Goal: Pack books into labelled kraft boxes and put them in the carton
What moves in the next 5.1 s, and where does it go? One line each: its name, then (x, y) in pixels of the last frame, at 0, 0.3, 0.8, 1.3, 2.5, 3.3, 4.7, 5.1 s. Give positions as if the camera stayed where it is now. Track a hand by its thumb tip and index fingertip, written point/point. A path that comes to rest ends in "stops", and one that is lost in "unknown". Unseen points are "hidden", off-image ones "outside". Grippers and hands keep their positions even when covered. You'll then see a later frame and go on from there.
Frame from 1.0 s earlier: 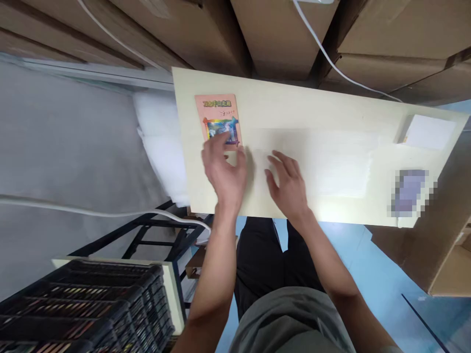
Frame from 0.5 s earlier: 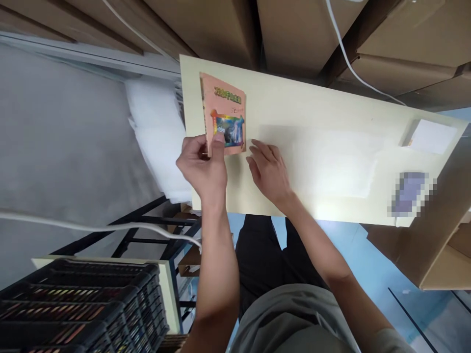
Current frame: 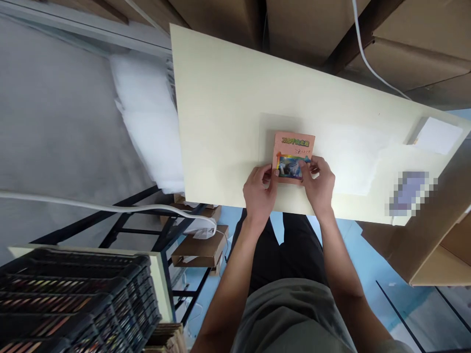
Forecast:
small pink book: (293, 158) (292, 156) (291, 157) (294, 157) (321, 149) (326, 157) (356, 162) (334, 161)
translucent white foam wrapping sheet: (318, 155) (318, 155) (315, 157) (320, 158) (334, 154) (332, 155) (349, 160) (330, 158)
left hand: (276, 170)/(276, 168) (267, 170)/(271, 165) (266, 166)/(264, 165) (283, 164)/(284, 166) (318, 176)/(304, 153) (305, 166)/(296, 150) (356, 165)/(345, 157) (325, 158)/(322, 153)
right hand: (303, 161)/(303, 163) (303, 159)/(303, 158) (305, 159)/(306, 165) (304, 160)/(306, 163) (312, 155)/(309, 137) (340, 169)/(338, 155) (362, 173)/(361, 161) (348, 168)/(341, 166)

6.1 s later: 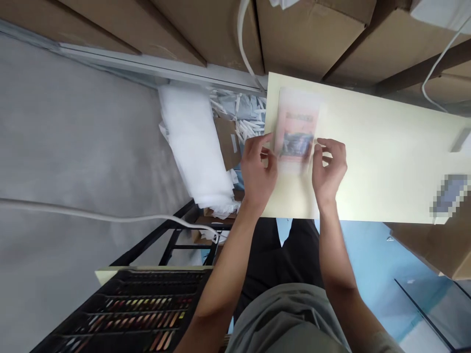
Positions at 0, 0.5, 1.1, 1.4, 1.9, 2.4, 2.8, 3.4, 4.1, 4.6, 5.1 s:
kraft box with white labels: hidden hidden outside outside outside outside outside outside (363, 324) outside (455, 222)
left hand: (275, 150)/(275, 138) (270, 258)/(269, 239) outside outside outside outside outside outside outside (420, 274)/(376, 236) unknown
right hand: (318, 147)/(312, 139) (320, 242)/(308, 229) outside outside outside outside outside outside outside outside outside

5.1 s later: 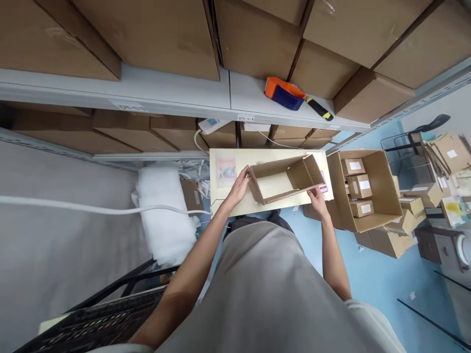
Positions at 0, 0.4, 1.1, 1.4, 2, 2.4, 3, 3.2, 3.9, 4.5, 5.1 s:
kraft box with white labels: (286, 179) (286, 169) (287, 167) (288, 165) (288, 164) (289, 166) (286, 166) stops
right hand: (308, 190)/(307, 188) (319, 170)/(316, 168) (314, 165)/(311, 164) (312, 153)/(313, 152) (304, 144)/(307, 144) (306, 148)/(305, 150) (305, 162)/(304, 161) stops

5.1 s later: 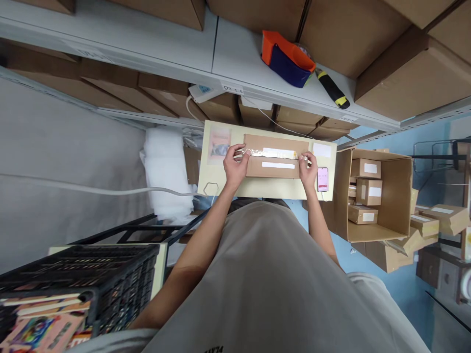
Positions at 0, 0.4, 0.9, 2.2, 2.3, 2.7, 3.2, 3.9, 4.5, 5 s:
orange and blue tape dispenser: (287, 59) (287, 59) (287, 59) (287, 59) (287, 59) (282, 52) (245, 142) (245, 163) (254, 168) (247, 171)
left hand: (248, 151)/(244, 147) (249, 150)/(244, 147) (252, 153)/(250, 149) (235, 133)/(234, 127) (241, 110)/(242, 101) (257, 103)/(260, 97) (244, 161)/(241, 154) (208, 170)/(204, 152) (211, 174)/(220, 167) (207, 178)/(213, 178)
right hand: (301, 156)/(302, 156) (301, 155)/(302, 156) (300, 158)/(299, 163) (299, 132)/(302, 128) (297, 103)/(304, 91) (280, 65)/(289, 69) (246, 162)/(249, 153) (260, 174)/(260, 169) (267, 173)/(264, 174) (260, 181)/(259, 180)

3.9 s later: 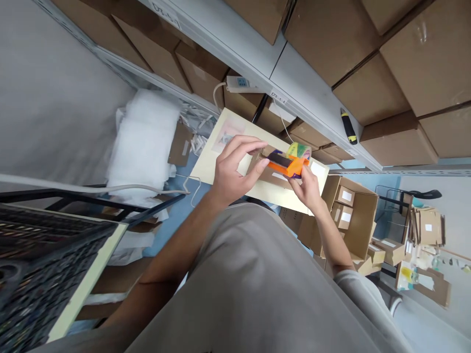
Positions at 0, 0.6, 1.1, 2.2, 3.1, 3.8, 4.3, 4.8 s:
orange and blue tape dispenser: (287, 163) (294, 169) (287, 171) (284, 182) (288, 171) (285, 171) (286, 172) (294, 174)
left hand: (268, 160)/(267, 145) (271, 163)/(275, 160) (260, 166)/(263, 168) (276, 171)/(273, 173) (253, 157)/(251, 158) (257, 158)/(254, 161) stops
right hand: (287, 176)/(286, 171) (294, 176)/(289, 176) (286, 181)/(284, 181) (282, 191)/(286, 189) (288, 173)/(293, 178) (278, 172)/(288, 179) (280, 173)/(291, 180) (291, 178)/(299, 183)

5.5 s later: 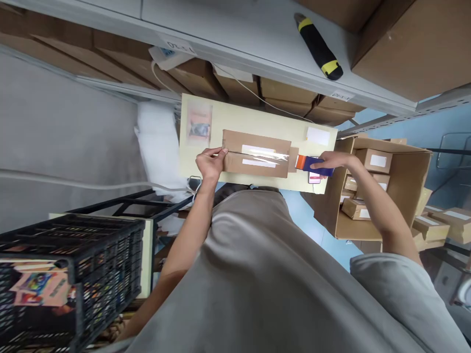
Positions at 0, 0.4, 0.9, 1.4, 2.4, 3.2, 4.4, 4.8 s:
kraft box with white labels: (257, 155) (255, 155) (254, 154) (254, 154) (250, 152) (250, 152) (249, 142) (252, 142)
orange and blue tape dispenser: (313, 165) (309, 161) (281, 84) (231, 7) (236, 8) stops
left hand: (225, 149)/(224, 149) (222, 148)/(221, 148) (221, 114)/(216, 99) (226, 104)/(227, 85) (221, 145)/(221, 141) (218, 145)/(218, 141) (215, 129)/(220, 124) (210, 140)/(216, 138)
right hand: (306, 170)/(320, 173) (299, 167)/(307, 168) (276, 94)/(294, 91) (241, 16)/outside (281, 153)/(284, 146) (284, 156)/(283, 154) (285, 140)/(280, 145) (291, 154)/(283, 155)

